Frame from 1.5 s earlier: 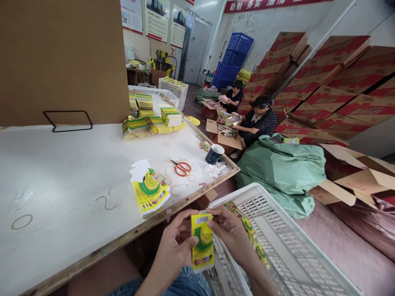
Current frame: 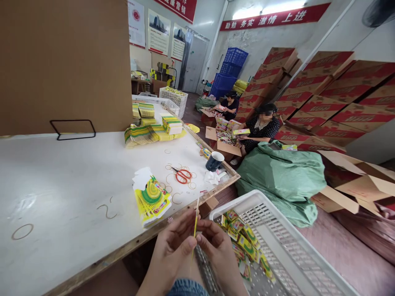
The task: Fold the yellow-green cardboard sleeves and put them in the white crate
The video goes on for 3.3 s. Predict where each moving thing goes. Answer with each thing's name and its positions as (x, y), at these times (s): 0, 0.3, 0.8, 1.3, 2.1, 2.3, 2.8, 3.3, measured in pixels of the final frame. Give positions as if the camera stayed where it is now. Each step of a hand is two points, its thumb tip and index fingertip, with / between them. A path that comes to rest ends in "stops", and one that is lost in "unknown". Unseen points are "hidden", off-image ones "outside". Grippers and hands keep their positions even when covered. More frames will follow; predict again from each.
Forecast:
yellow-green cardboard sleeve: (196, 224) (194, 234) (197, 247) (202, 234) (206, 266) (205, 261) (203, 258) (210, 260)
left hand: (195, 238)/(194, 210) (192, 231)/(194, 213) (198, 236)/(203, 223) (198, 230)/(192, 212) (206, 258)/(204, 233) (203, 253)/(202, 234) (203, 249)/(200, 225) (211, 255)/(206, 234)
right hand: (196, 234)/(196, 225) (207, 232)/(206, 235) (210, 227)/(210, 226) (205, 230)/(205, 234) (215, 238)/(206, 230) (218, 241)/(207, 235) (205, 245)/(205, 228) (212, 239)/(208, 237)

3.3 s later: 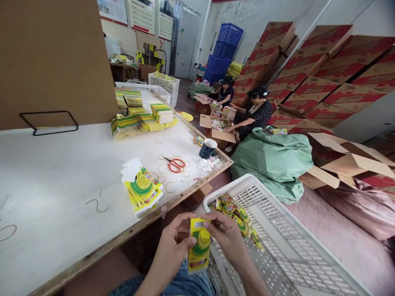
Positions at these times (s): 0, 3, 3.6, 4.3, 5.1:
left hand: (202, 239)/(197, 219) (191, 223)/(187, 215) (191, 222)/(190, 215) (194, 222)/(193, 215) (188, 224)/(188, 221)

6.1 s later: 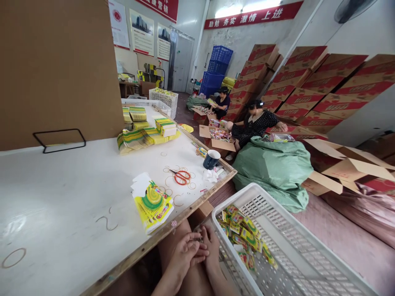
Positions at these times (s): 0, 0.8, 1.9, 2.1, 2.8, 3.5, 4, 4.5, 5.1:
yellow-green cardboard sleeve: (152, 198) (169, 198) (203, 246) (208, 250) (205, 257) (207, 260) (210, 265) (207, 258) (205, 255)
left hand: (201, 240)/(201, 238) (169, 242)/(169, 237) (202, 247)/(186, 224) (206, 253)/(195, 226) (204, 253)/(202, 232) (207, 254)/(203, 229) (209, 255)/(204, 230) (205, 250)/(200, 228) (203, 248)/(199, 227)
right hand: (204, 225)/(200, 227) (182, 201)/(182, 203) (212, 246)/(211, 230) (216, 243)/(210, 226) (213, 241)/(206, 232) (211, 245)/(208, 232) (214, 237)/(211, 232) (211, 237)/(208, 229) (207, 243)/(203, 227)

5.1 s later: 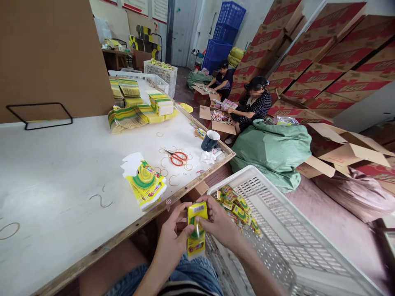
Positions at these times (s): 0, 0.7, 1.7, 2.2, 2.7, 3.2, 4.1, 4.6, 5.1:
yellow-green cardboard sleeve: (197, 230) (200, 238) hidden hidden hidden hidden hidden hidden hidden
yellow-green cardboard sleeve: (144, 177) (144, 177) (158, 176) (165, 196) (175, 221) (181, 232) (187, 224) (200, 221) (204, 233)
right hand: (199, 220)/(196, 206) (199, 213)/(194, 208) (174, 173)/(171, 179) unknown

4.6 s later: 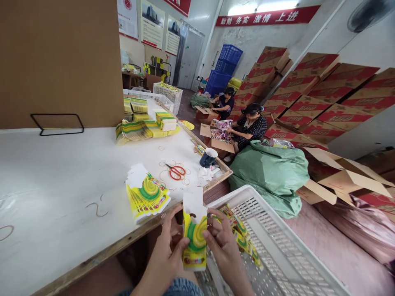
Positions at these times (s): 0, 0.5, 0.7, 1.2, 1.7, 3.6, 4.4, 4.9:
yellow-green cardboard sleeve: (195, 235) (198, 249) (198, 253) (194, 248) (194, 249) (234, 242) hidden hidden
yellow-green cardboard sleeve: (148, 189) (148, 189) (148, 189) (148, 189) (148, 189) (171, 228) (192, 250) (188, 244)
right hand: (205, 230)/(205, 213) (206, 227)/(201, 225) (210, 228)/(200, 225) (200, 235)/(197, 222) (199, 236)/(197, 222) (178, 232)/(179, 230) (197, 225)/(194, 230) (192, 232)/(190, 218)

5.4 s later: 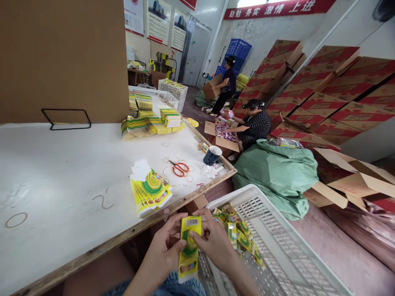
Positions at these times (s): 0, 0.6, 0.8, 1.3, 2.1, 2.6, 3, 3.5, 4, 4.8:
yellow-green cardboard sleeve: (189, 247) (222, 212) (230, 239) (230, 239) (230, 239) hidden hidden hidden hidden hidden
yellow-green cardboard sleeve: (152, 183) (152, 183) (150, 186) (168, 214) (178, 222) (189, 238) (193, 244) (190, 242) (189, 241) hidden
left hand: (191, 238)/(190, 215) (176, 222)/(179, 203) (164, 212)/(158, 192) (165, 219)/(169, 197) (175, 220)/(170, 201) (184, 241)/(183, 215) (189, 245)/(185, 209) (188, 241)/(188, 213) (187, 237)/(186, 211) (163, 214)/(160, 194)
right hand: (192, 233)/(191, 219) (214, 208)/(214, 202) (182, 192)/(182, 186) (181, 216)/(180, 213) (186, 225)/(186, 232) (199, 228)/(195, 211) (202, 220)/(195, 211) (198, 228)/(195, 213) (194, 227)/(193, 212) (169, 188)/(169, 185)

